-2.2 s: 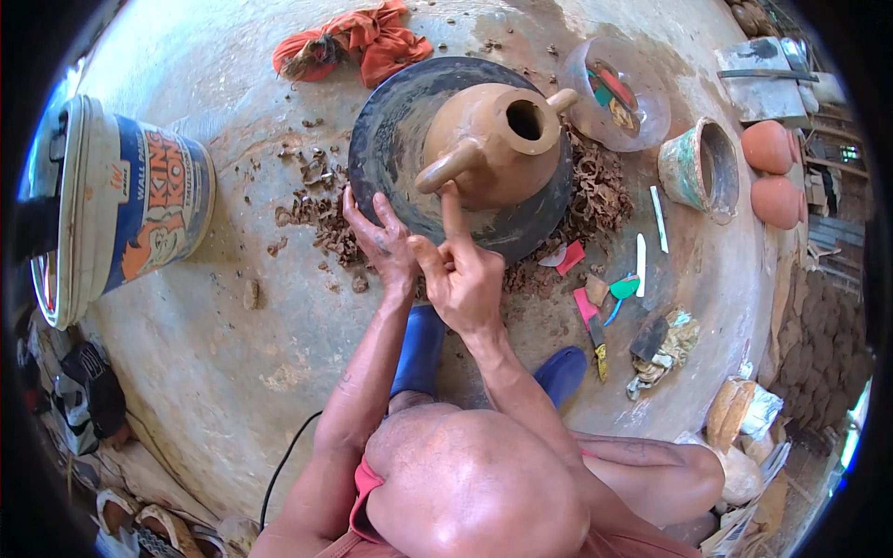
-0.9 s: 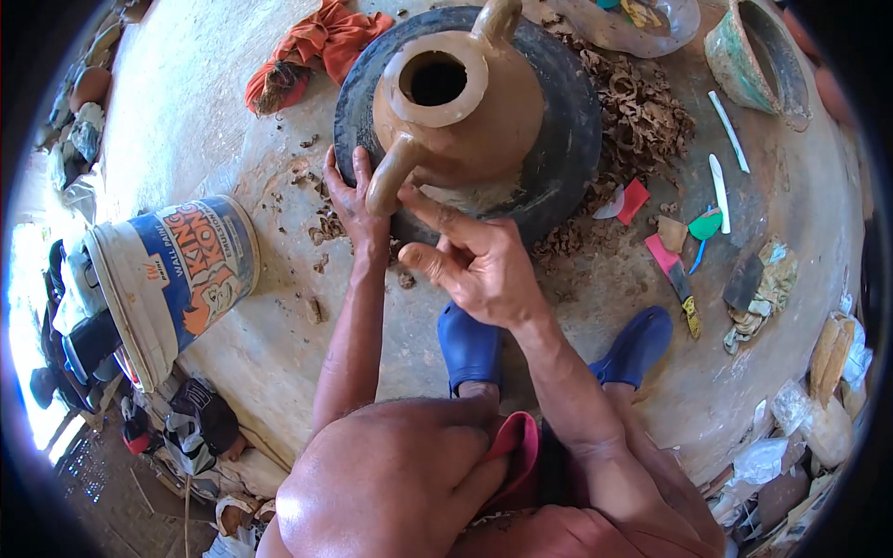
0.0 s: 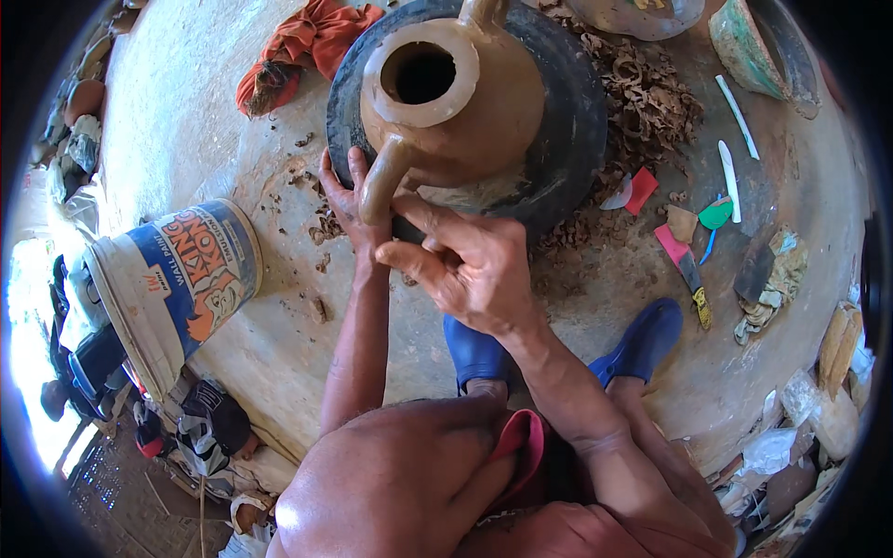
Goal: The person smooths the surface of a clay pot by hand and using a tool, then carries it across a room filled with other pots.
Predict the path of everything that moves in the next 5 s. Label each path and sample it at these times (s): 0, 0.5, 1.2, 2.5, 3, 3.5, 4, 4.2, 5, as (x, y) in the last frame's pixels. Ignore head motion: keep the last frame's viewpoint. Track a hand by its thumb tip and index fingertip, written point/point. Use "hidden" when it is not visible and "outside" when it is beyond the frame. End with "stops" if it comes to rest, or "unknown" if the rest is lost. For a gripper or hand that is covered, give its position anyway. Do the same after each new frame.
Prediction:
brown two-handled clay pot: (452, 102) (452, 102) (452, 102) (454, 100) (451, 103) (450, 108) (455, 113) (446, 122) (449, 110)
left hand: (358, 148)/(332, 146) (362, 149)/(331, 146) (359, 148)/(336, 147) (391, 168)/(357, 155) (388, 169)/(356, 155) (386, 166)/(347, 157) unknown
right hand: (386, 249)/(395, 189) (413, 239)/(409, 179) (401, 249)/(400, 176) (443, 182)/(547, 84) (433, 181)/(546, 112) (451, 188)/(542, 132) (467, 147)/(563, 87) (456, 182)/(553, 59) (465, 173)/(566, 94)

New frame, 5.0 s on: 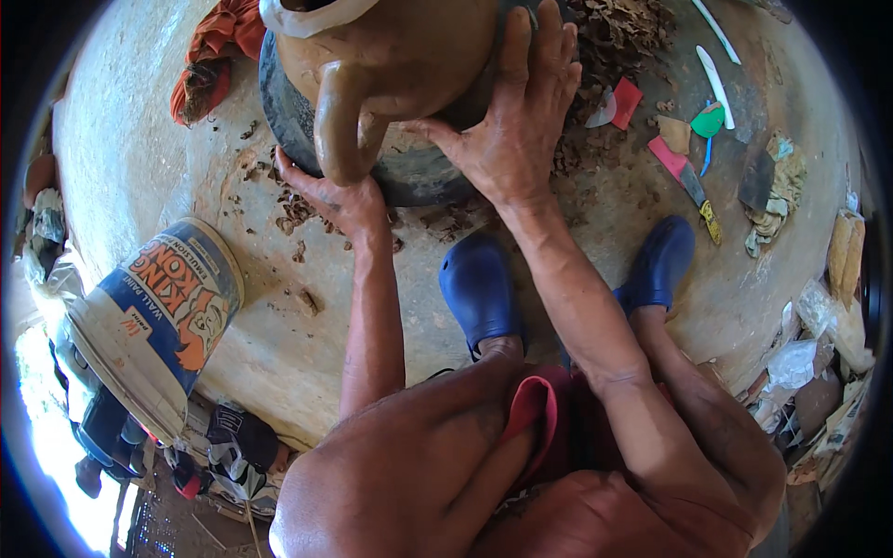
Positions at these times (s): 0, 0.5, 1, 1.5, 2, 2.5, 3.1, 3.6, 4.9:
brown two-handled clay pot: (386, 46) (390, 37) (390, 37) (387, 41) (395, 32) (392, 26) (379, 26) (382, 22) (397, 24)
round black pottery wheel: (412, 78) (420, 66) (417, 72) (416, 72) (418, 62) stops
left hand: (351, 142)/(287, 144) (330, 123)/(284, 131) (330, 130)/(279, 133) (334, 133)/(276, 132) (328, 120)/(278, 132) stops
right hand: (424, 117)/(521, 2) (513, 93)/(559, 46) (463, 96)/outside (416, 132)/(501, 20) (544, 70)/(570, 42) (386, 104)/outside (395, 124)/outside (352, 43)/outside (418, 79)/outside

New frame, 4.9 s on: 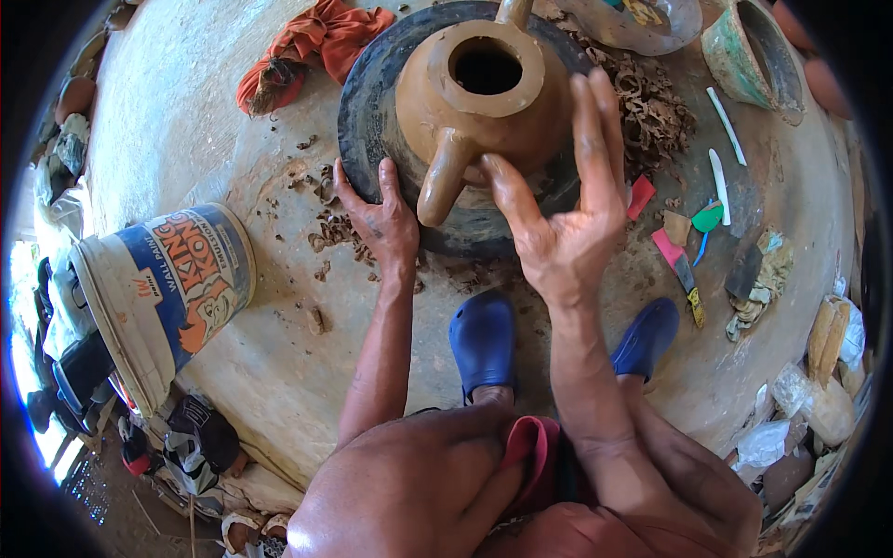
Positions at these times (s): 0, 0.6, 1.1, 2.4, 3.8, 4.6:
round black pottery wheel: (474, 128) (477, 128) (479, 131) (473, 130) (462, 134) (440, 135)
left hand: (391, 163)/(340, 161) (391, 167)/(343, 167) (390, 164)/(342, 165) (388, 165)/(338, 162) (388, 181)/(336, 166) (336, 165)/(313, 151)
right hand: (499, 158)/(568, 85) (415, 238)/(452, 150) (440, 260)/(444, 231) (462, 189)/(595, 128) (461, 257)/(464, 222) (546, 118)/(552, 49)

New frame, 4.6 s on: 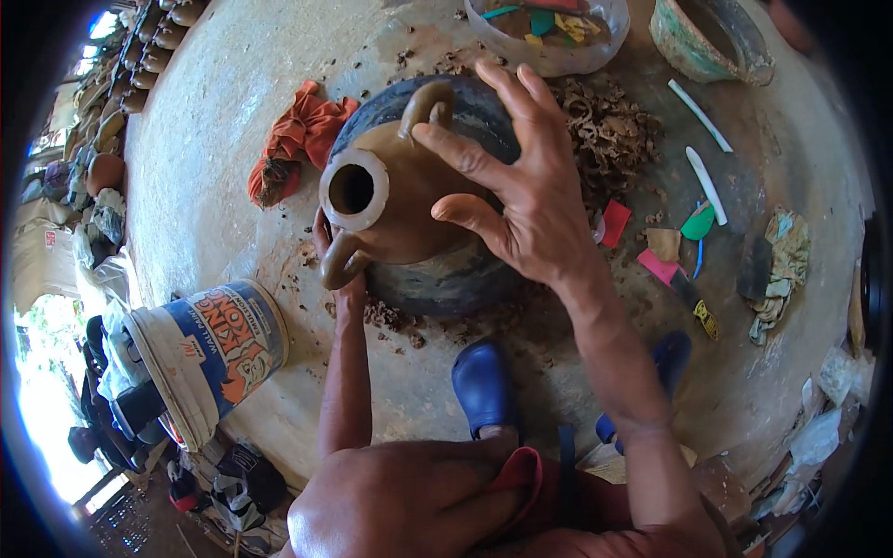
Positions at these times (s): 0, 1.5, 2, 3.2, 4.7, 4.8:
small tan smoothing cloth: (663, 243) (663, 243) (663, 243) (663, 243) (673, 189) (663, 191)
left hand: (348, 239)/(328, 228) (343, 197)/(330, 178) (346, 196)/(339, 180) (276, 266)/(280, 250) (332, 215)/(320, 209) (335, 214)/(321, 207)
right hand: (439, 197)/(441, 128) (455, 219)/(457, 143) (479, 190)/(481, 150) (707, 234)/(713, 226) (673, 198)/(692, 169) (661, 193)/(687, 150)

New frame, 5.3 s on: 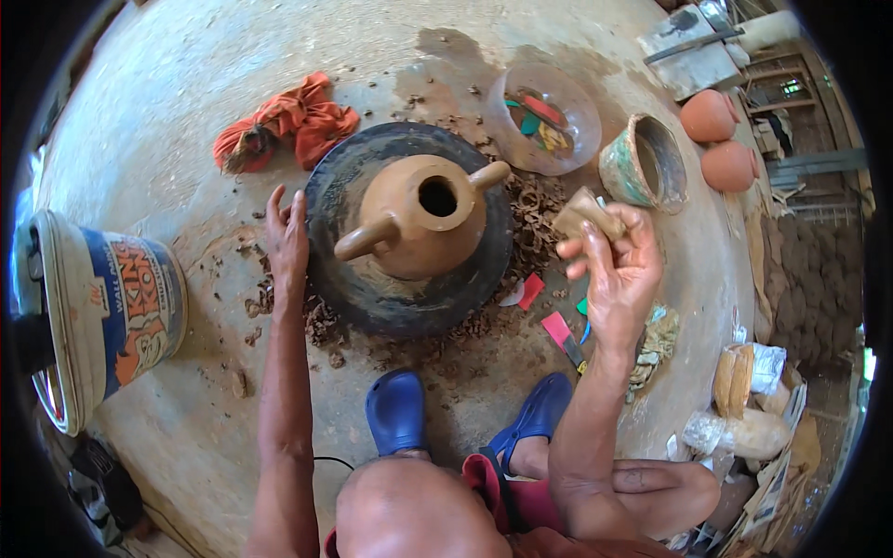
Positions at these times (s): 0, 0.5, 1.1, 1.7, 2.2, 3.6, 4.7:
brown two-handled clay pot: (423, 216) (411, 216) (401, 208) (414, 201) (413, 215) (391, 216) (402, 220)
small tan smoothing cloth: (586, 216) (467, 192) (450, 178) (464, 175) (460, 197) (433, 154) (447, 163)
left hand: (302, 194)/(285, 188) (319, 195)/(309, 195) (306, 255)/(289, 252) (332, 280)/(319, 281) (330, 287)/(326, 289) (344, 289)/(349, 293) (351, 300)/(352, 303)
right hand: (581, 226)/(593, 204) (477, 209)/(474, 183) (460, 200)/(458, 178) (474, 196)/(476, 182) (470, 218)/(471, 201) (460, 212)/(453, 190) (463, 214)/(464, 201)

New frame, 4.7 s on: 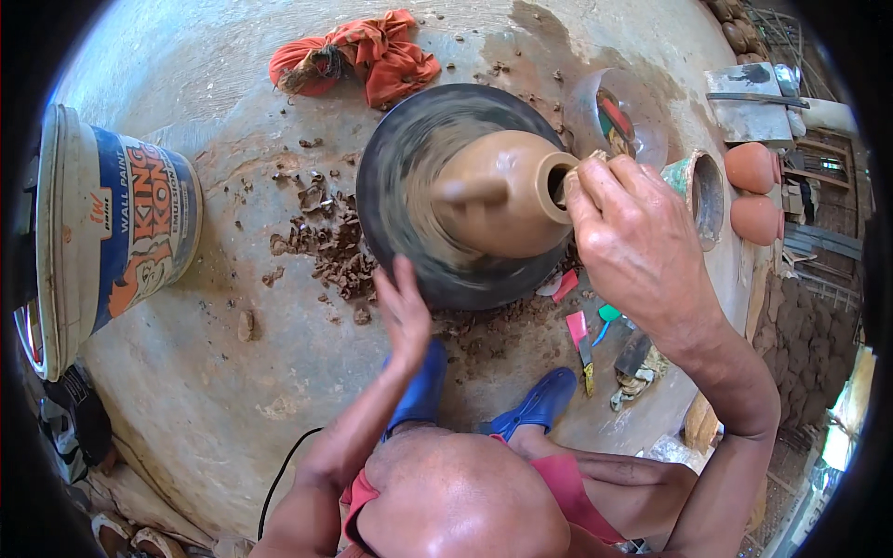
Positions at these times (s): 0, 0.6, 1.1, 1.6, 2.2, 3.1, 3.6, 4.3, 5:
brown two-handled clay pot: (502, 193) (499, 182) (522, 179) (500, 191) (507, 178) (503, 187) (499, 179) (505, 190) (514, 181)
small tan smoothing cloth: (592, 162) (587, 181) (582, 196) (583, 164) (582, 151) (636, 222) (609, 176) (601, 196) (599, 178)
left hand: (406, 257)/(397, 257) (472, 303)/(472, 313) (471, 321)/(471, 325) (369, 224)/(364, 223) (427, 277)/(422, 279) (368, 173)/(344, 171) (380, 154)/(369, 160) (354, 201)/(341, 200) (436, 291)/(434, 298)
right hand: (585, 213)/(589, 200) (586, 204)/(585, 189) (613, 202)/(602, 186) (591, 184)/(590, 166) (591, 171)/(591, 152) (628, 238)/(626, 214) (601, 192)/(603, 179) (592, 215)/(611, 192) (593, 199)/(604, 178)

